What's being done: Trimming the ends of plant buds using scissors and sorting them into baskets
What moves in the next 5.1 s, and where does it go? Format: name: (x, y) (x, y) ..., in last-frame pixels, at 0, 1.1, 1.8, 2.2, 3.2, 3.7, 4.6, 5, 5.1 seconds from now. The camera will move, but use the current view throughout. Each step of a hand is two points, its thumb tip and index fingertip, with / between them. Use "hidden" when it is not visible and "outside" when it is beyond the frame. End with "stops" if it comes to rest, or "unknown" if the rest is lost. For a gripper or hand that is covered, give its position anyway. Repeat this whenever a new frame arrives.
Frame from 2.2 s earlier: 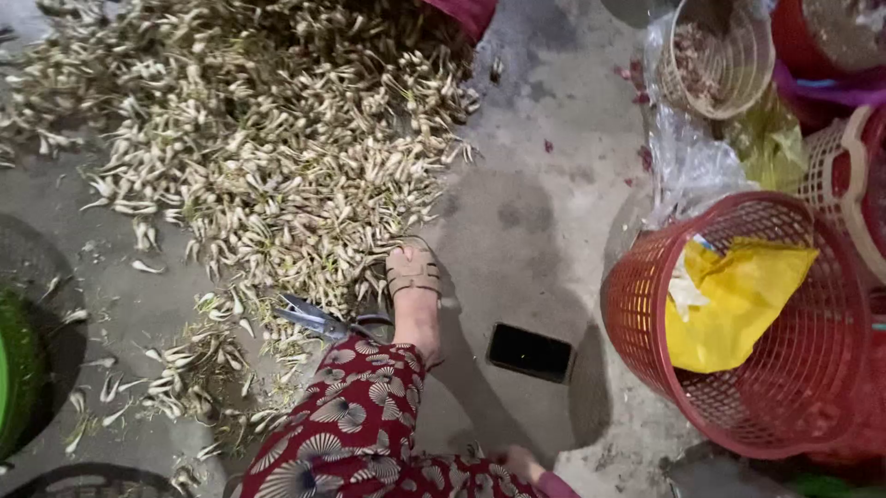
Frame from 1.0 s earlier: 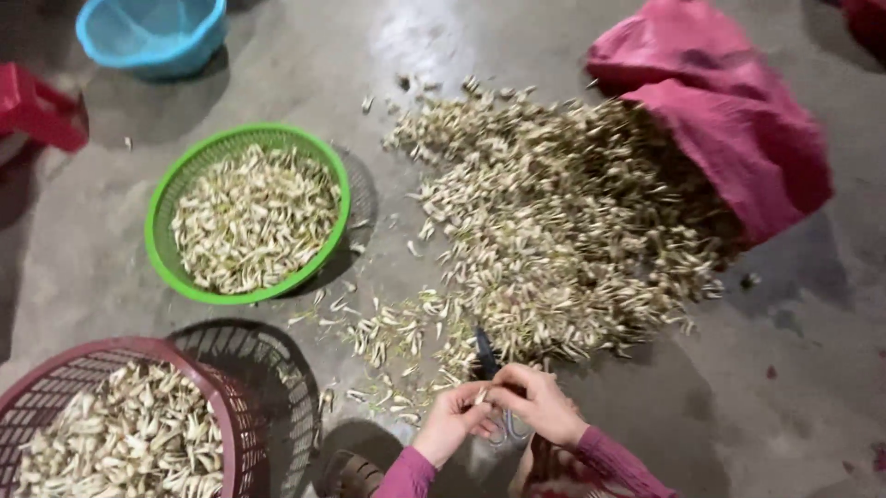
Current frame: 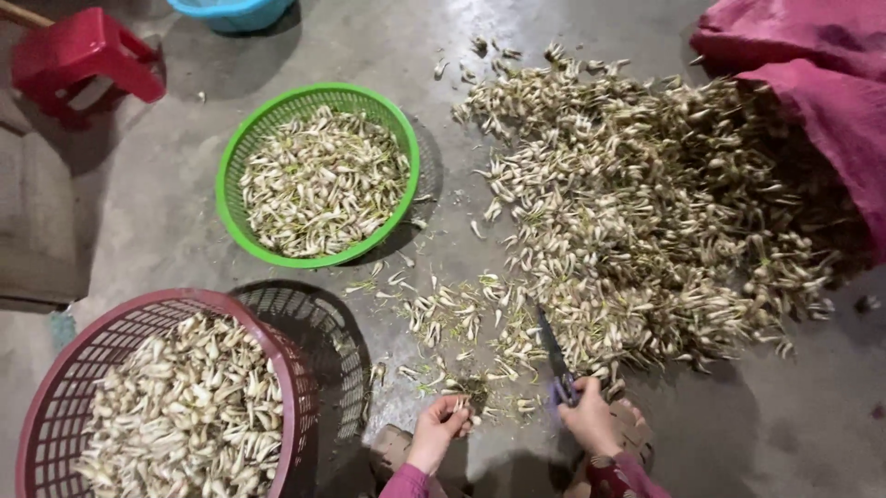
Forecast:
purple-handled scissors: (558, 365) (533, 416) (549, 416) (551, 419) (580, 405) (591, 410) (559, 416) (585, 415) (592, 410)
small white plant bud: hidden hidden hidden hidden hidden (530, 353) (504, 372) (512, 359) hidden
left hand: (467, 411)/(468, 401) (463, 405)/(468, 400) (484, 428)/(479, 408) (495, 407)/(495, 397) (489, 357)/(489, 342) (521, 368)/(529, 358) (510, 377)/(511, 369) (515, 355)/(516, 361) (524, 352)/(527, 350)
right hand: (558, 400)/(574, 389) (535, 441)/(552, 431) (549, 447)/(578, 440) (550, 444)/(583, 443) (576, 431)/(597, 432) (595, 440)/(614, 439) (555, 435)/(581, 437) (575, 430)/(581, 425) (584, 425)/(592, 423)

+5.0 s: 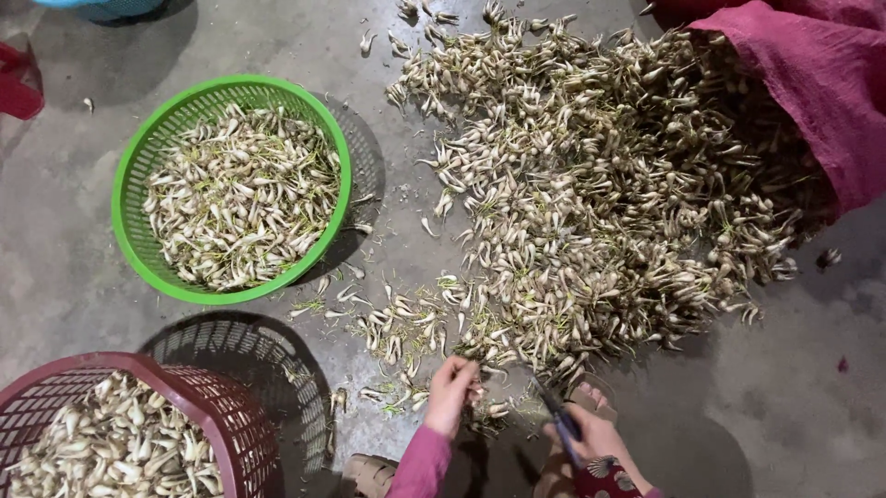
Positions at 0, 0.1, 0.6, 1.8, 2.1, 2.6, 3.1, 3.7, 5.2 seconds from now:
purple-handled scissors: (556, 412) (563, 406) (557, 409) (546, 399) (549, 398) (541, 404) (549, 391) (547, 397) (539, 392)
small white plant bud: hidden hidden hidden hidden (462, 319) (487, 360) hidden hidden hidden
left hand: (478, 365)/(479, 371) (487, 358)/(490, 355) (476, 365)/(479, 359) (461, 327)/(456, 312) (464, 332)/(463, 324) (487, 362)/(494, 357) (458, 300)/(459, 304) (380, 333)/(382, 327) (405, 336)/(403, 310)

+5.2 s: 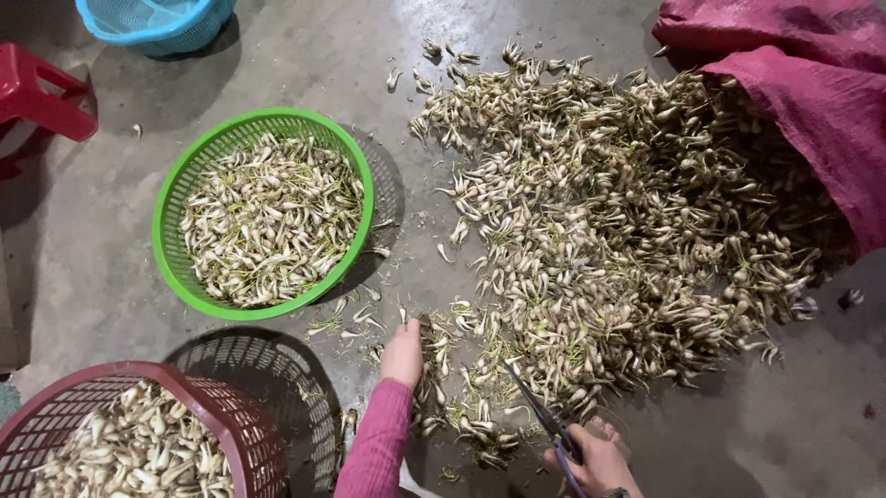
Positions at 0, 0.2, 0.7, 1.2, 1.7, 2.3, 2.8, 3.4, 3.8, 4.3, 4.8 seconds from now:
purple-handled scissors: (548, 422) (543, 423) (534, 424) (527, 424) (521, 432) (546, 423) (565, 433) (544, 444) (528, 444) (549, 433) (625, 415)
small white plant bud: hidden hidden (404, 336) (457, 386) (458, 408) hidden hidden hidden hidden hidden hidden
small white plant bud: hidden hidden hidden hidden hidden hidden hidden (439, 385) (473, 413) hidden hidden
left hand: (417, 359)/(416, 333) (417, 353)/(419, 345) (420, 356)/(418, 353) (459, 393)/(466, 379) (472, 409)/(478, 401) (203, 453)/(151, 450) (400, 391)/(400, 379) (431, 397)/(432, 378) (472, 423)/(471, 405) (350, 422)/(367, 423) (537, 402)/(552, 367)
right hand: (545, 455)/(560, 454) (542, 456)/(567, 457) (535, 456)/(562, 457) (526, 450)/(550, 450) (520, 457)/(547, 457) (541, 449)/(563, 455) (556, 465)/(573, 454) (540, 472)/(559, 468) (528, 474)/(554, 464) (543, 458)/(559, 455) (605, 428)/(621, 445)

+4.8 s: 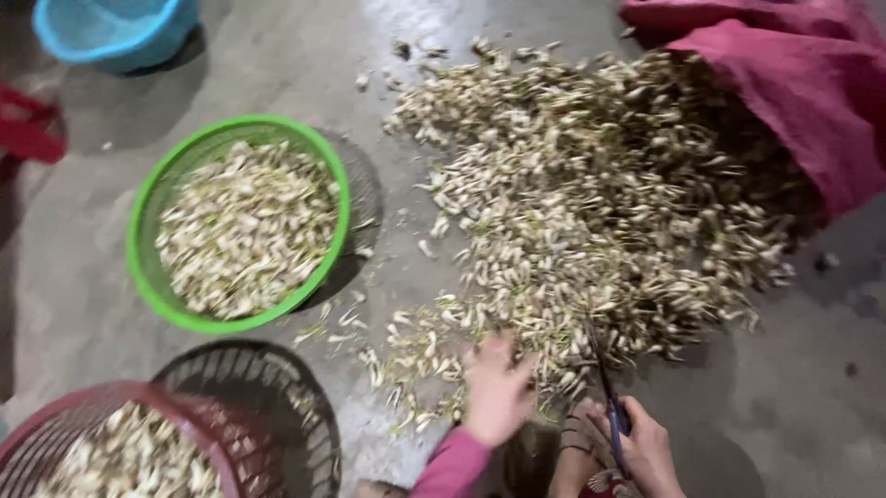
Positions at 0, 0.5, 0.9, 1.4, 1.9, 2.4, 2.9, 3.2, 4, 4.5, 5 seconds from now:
purple-handled scissors: (611, 396) (676, 403) (667, 404) (636, 403) (598, 410) (551, 415) (572, 402) (597, 389) (558, 402) (582, 389) (578, 396)
small white plant bud: hidden hidden hidden (504, 277) (504, 277) (504, 277) (504, 277) (505, 269) (517, 361) hidden hidden
left hand: (524, 390)/(536, 354) (573, 292)/(598, 250) (487, 292)/(491, 259) (415, 308)/(409, 314) (491, 330)/(497, 324) (504, 382)/(515, 380) (511, 334)/(510, 334) (499, 287)/(505, 281) (511, 363)/(514, 350) (458, 285)/(459, 278) (475, 294)/(470, 283)
right hand: (592, 410)/(609, 425) (652, 411)/(676, 437) (644, 421)/(662, 442) (617, 425)/(634, 436) (587, 432)/(601, 429) (550, 441)/(571, 429) (564, 431)/(575, 423) (588, 405)/(614, 422) (555, 425)/(569, 429) (575, 410)/(594, 423) (571, 419)/(589, 429)

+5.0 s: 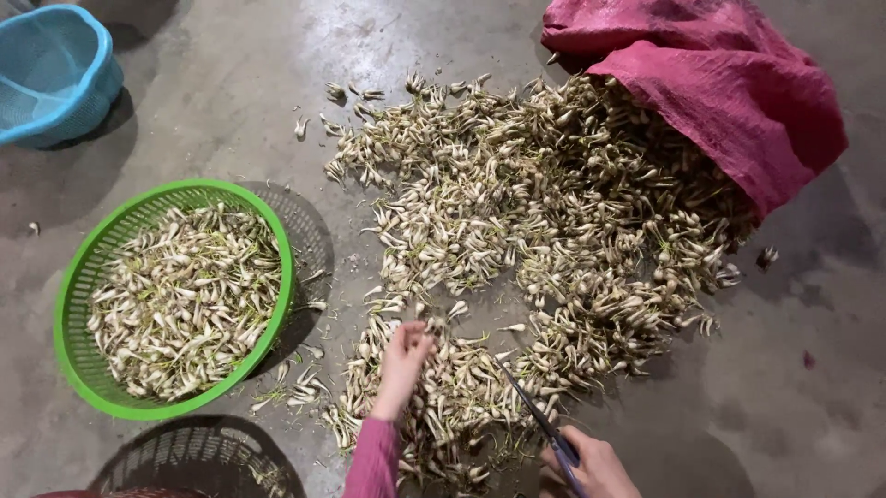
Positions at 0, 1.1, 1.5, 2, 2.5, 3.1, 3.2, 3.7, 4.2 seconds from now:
small white plant bud: hidden hidden hidden hidden hidden hidden hidden (416, 296) (454, 345)
left hand: (430, 337)/(426, 324) (457, 305)/(462, 301) (460, 335)/(462, 329) (463, 309)/(466, 304) (471, 378)/(476, 377) (473, 395)/(477, 393) (473, 395)/(476, 390) (425, 308)/(419, 306) (453, 351)/(454, 343)
right hand: (542, 453)/(561, 461) (548, 437)/(564, 447) (546, 436)/(560, 453) (550, 441)/(554, 449) (536, 455)/(554, 457) (525, 459)/(549, 461) (525, 462)/(548, 461) (543, 445)/(561, 460) (535, 455)/(553, 457)

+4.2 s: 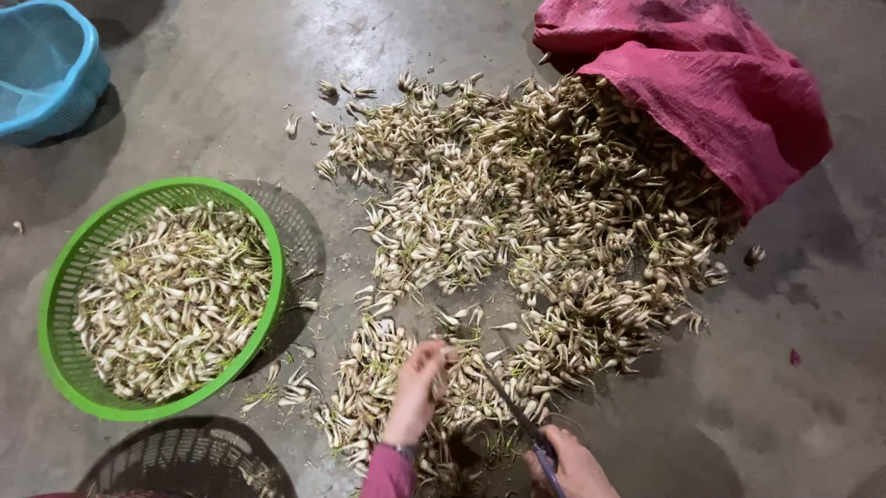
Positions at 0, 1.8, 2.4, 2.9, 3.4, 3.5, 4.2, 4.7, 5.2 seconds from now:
purple-handled scissors: (530, 430) (545, 416) (521, 428) (498, 442) (498, 445) (502, 442) (543, 416) (521, 422) (536, 418)
small white plant bud: hidden hidden (351, 329) (417, 393) (442, 411) (445, 409) hidden hidden hidden
small white plant bud: hidden hidden hidden hidden hidden hidden (465, 325) (472, 399) hidden
left hand: (443, 350)/(445, 342) outside (359, 344)/(354, 335) (416, 403)/(417, 389) (443, 420)/(442, 405) (446, 415)/(446, 402) (469, 337)/(466, 317) (475, 403)/(475, 408) (398, 350)/(401, 344)
right hand: (525, 452)/(543, 454) (539, 443)/(555, 447) (512, 461)/(529, 448) (494, 469)/(513, 470) (494, 475)/(515, 467) (495, 469)/(519, 469) (539, 433)/(557, 449) (521, 451)/(547, 451) (536, 449)/(542, 452)

